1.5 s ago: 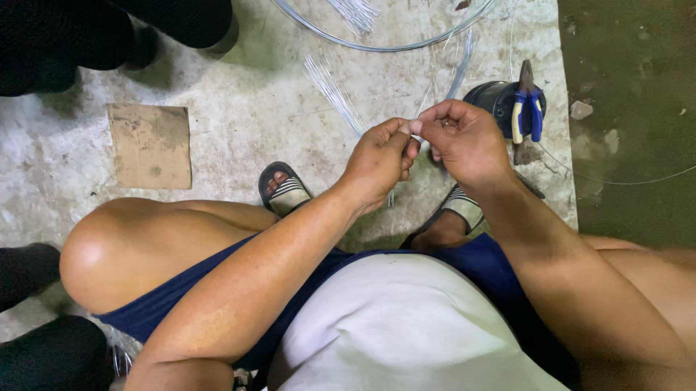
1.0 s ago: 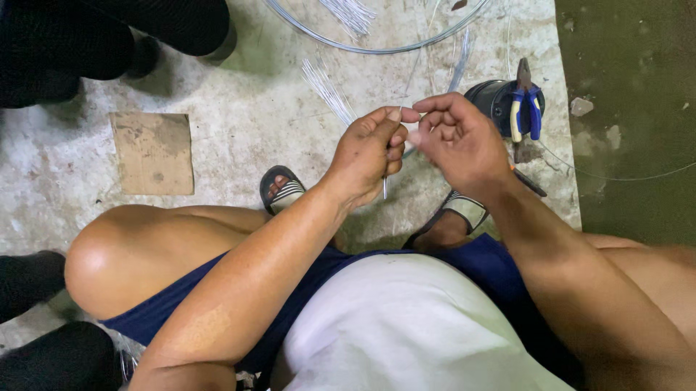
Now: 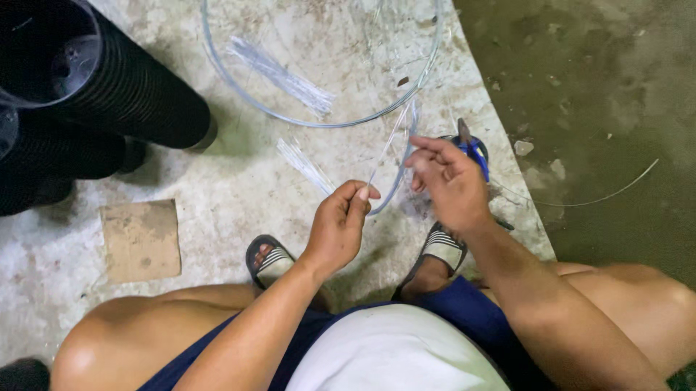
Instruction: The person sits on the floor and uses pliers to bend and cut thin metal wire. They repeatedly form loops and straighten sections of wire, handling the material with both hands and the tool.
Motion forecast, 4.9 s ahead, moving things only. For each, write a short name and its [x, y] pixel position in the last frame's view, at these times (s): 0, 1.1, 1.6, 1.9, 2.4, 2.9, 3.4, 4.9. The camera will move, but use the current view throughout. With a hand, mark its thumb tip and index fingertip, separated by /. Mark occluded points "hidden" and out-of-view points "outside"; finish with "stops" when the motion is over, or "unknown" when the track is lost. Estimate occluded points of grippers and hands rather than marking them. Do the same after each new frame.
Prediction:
thin looped wire strands: [385, 150] [428, 168] [421, 171] [406, 170] [382, 193] stops
left hand: [367, 193]/[377, 200] [363, 221]/[371, 211] [345, 217]/[354, 194] [340, 209]/[349, 188] [391, 190]/[391, 180] [385, 196]/[387, 185] [386, 196]/[385, 185] [379, 194]/[381, 184]
right hand: [416, 165]/[411, 143] [482, 135]/[474, 122] [486, 134]/[474, 120] [482, 138]/[472, 135] [408, 178]/[398, 175] [407, 187]/[394, 176] [409, 180]/[408, 185] [409, 193]/[414, 177]

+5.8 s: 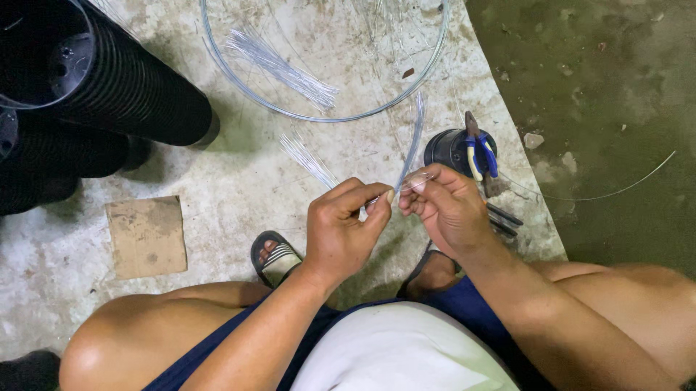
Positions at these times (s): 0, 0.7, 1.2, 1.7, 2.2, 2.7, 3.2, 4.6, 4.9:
thin looped wire strands: [383, 198] [372, 198] [380, 217] [369, 201] [380, 221] [372, 205] [375, 226] [377, 225] [369, 211]
left hand: [386, 201]/[388, 189] [381, 195]/[381, 190] [390, 220]/[395, 215] [381, 201]/[384, 196] [394, 226]/[396, 221] [379, 204]/[379, 197] [388, 225]/[392, 218] [388, 229]/[390, 224] [379, 213]/[378, 213]
right hand: [423, 184]/[417, 187] [394, 212]/[392, 201] [410, 201]/[408, 197] [396, 215]/[398, 208] [413, 209]/[409, 206] [393, 208]/[387, 205] [411, 209]/[410, 206] [398, 214]/[396, 215] [410, 205]/[408, 190]

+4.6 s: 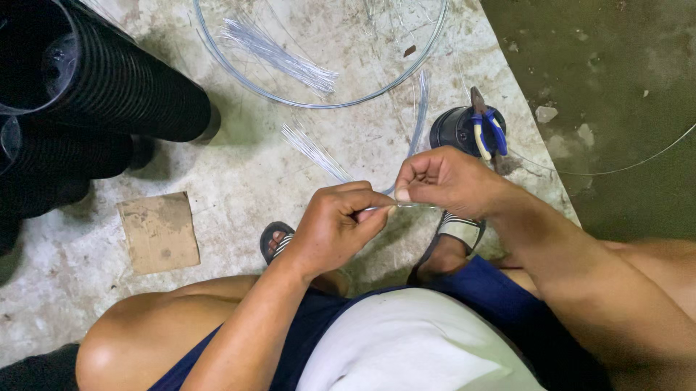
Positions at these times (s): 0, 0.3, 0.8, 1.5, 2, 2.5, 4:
thin looped wire strands: [378, 207] [368, 194] [372, 198] [367, 192] [371, 195] [392, 205] [400, 212]
left hand: [388, 211]/[391, 206] [378, 195]/[378, 195] [382, 198]/[383, 194] [383, 193]/[380, 198] [386, 196]/[389, 204] [397, 214]/[395, 208] [394, 230]/[393, 222]
right hand: [401, 195]/[399, 197] [411, 185]/[408, 169] [396, 195]/[397, 184] [408, 204]/[403, 180] [397, 202]/[402, 188] [411, 201]/[409, 202] [415, 222]/[414, 219]

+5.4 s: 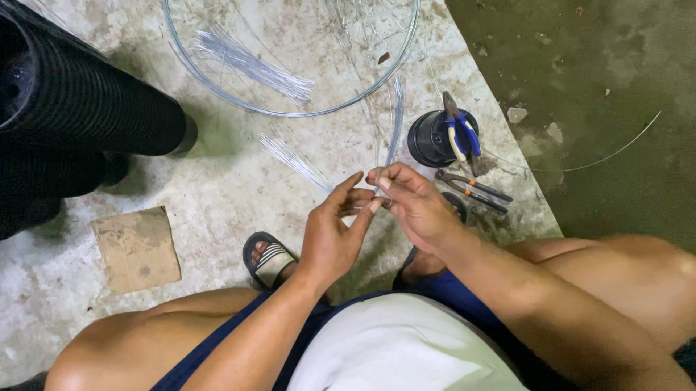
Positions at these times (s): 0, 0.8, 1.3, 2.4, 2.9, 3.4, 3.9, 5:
thin looped wire strands: [377, 157] [358, 136] [350, 137] [351, 118] [354, 121] [353, 125] [356, 125] [359, 119]
blue and cream handled pliers: [456, 122] [456, 122] [456, 122] [404, 133] [363, 193] stops
left hand: [376, 206]/[365, 176] [351, 194]/[353, 184] [357, 192]/[357, 187] [314, 179]/[308, 162] [312, 196]/[308, 163] [317, 186]/[311, 164] [321, 184]/[314, 165] [319, 175]/[319, 173]
right hand: [387, 184]/[380, 182] [363, 197]/[359, 189] [364, 196]/[358, 190] [410, 151]/[421, 154] [378, 216]/[371, 209] [374, 214]/[377, 204] [376, 211]/[381, 207] [370, 211]/[367, 200]

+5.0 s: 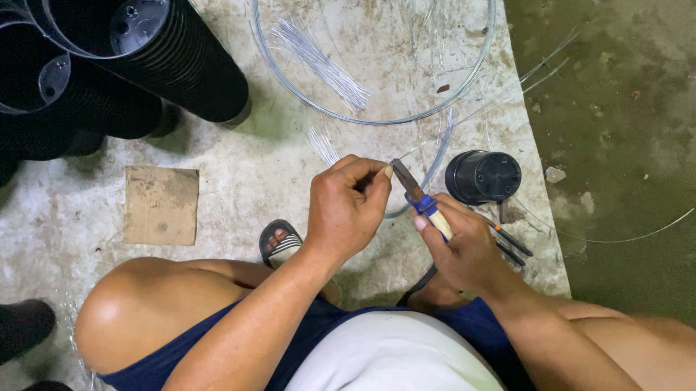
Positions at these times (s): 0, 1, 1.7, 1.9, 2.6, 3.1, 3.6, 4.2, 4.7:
thin looped wire strands: [437, 135] [438, 139] [440, 131] [439, 130] [441, 119] [454, 139] [444, 152] [426, 129] [444, 127]
blue and cream handled pliers: [423, 203] [423, 203] [422, 205] [423, 206] [433, 198] [428, 217] [428, 221] [424, 211] [498, 167]
left hand: [388, 174]/[386, 173] [387, 171]/[394, 178] [383, 172]/[393, 177] [385, 174]/[395, 179] [387, 173]/[398, 171] [389, 177]/[397, 170] [386, 182]/[395, 173] [373, 167]/[380, 162] [376, 171]/[385, 177]
right hand: [418, 221]/[416, 211] [417, 220]/[413, 211] [415, 222]/[409, 213] [416, 221]/[410, 212] [434, 222]/[418, 222] [447, 237]/[428, 252] [448, 236]/[436, 257] [439, 225]/[422, 236] [484, 180]/[504, 178]

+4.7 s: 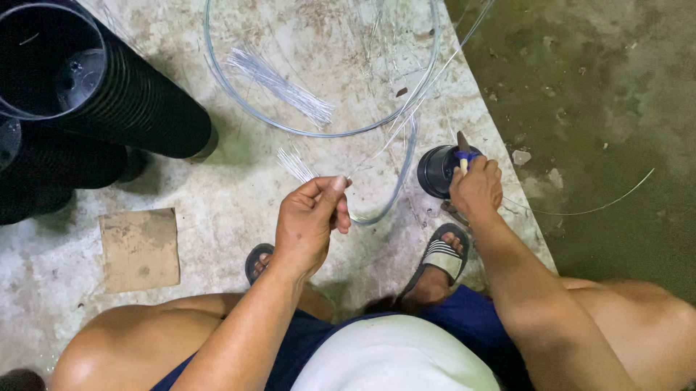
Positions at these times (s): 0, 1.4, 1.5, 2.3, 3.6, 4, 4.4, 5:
thin looped wire strands: [398, 130] [402, 171] [404, 167] [404, 156] hidden hidden hidden hidden
V-shaped bundle of wires: [367, 222] [367, 222] [367, 222] [367, 222] [367, 222] [367, 222] [374, 212] [367, 180]
left hand: [340, 183]/[351, 187] [370, 205]/[372, 212] [370, 206]/[373, 213] [374, 207]/[381, 217] unknown
right hand: [456, 171]/[474, 166] [384, 191]/[377, 194] [392, 187]/[382, 187] [397, 181]/[390, 179] [398, 134]/[406, 125] [402, 215]/[406, 216] [384, 221]/[395, 228] [375, 211]/[376, 216]

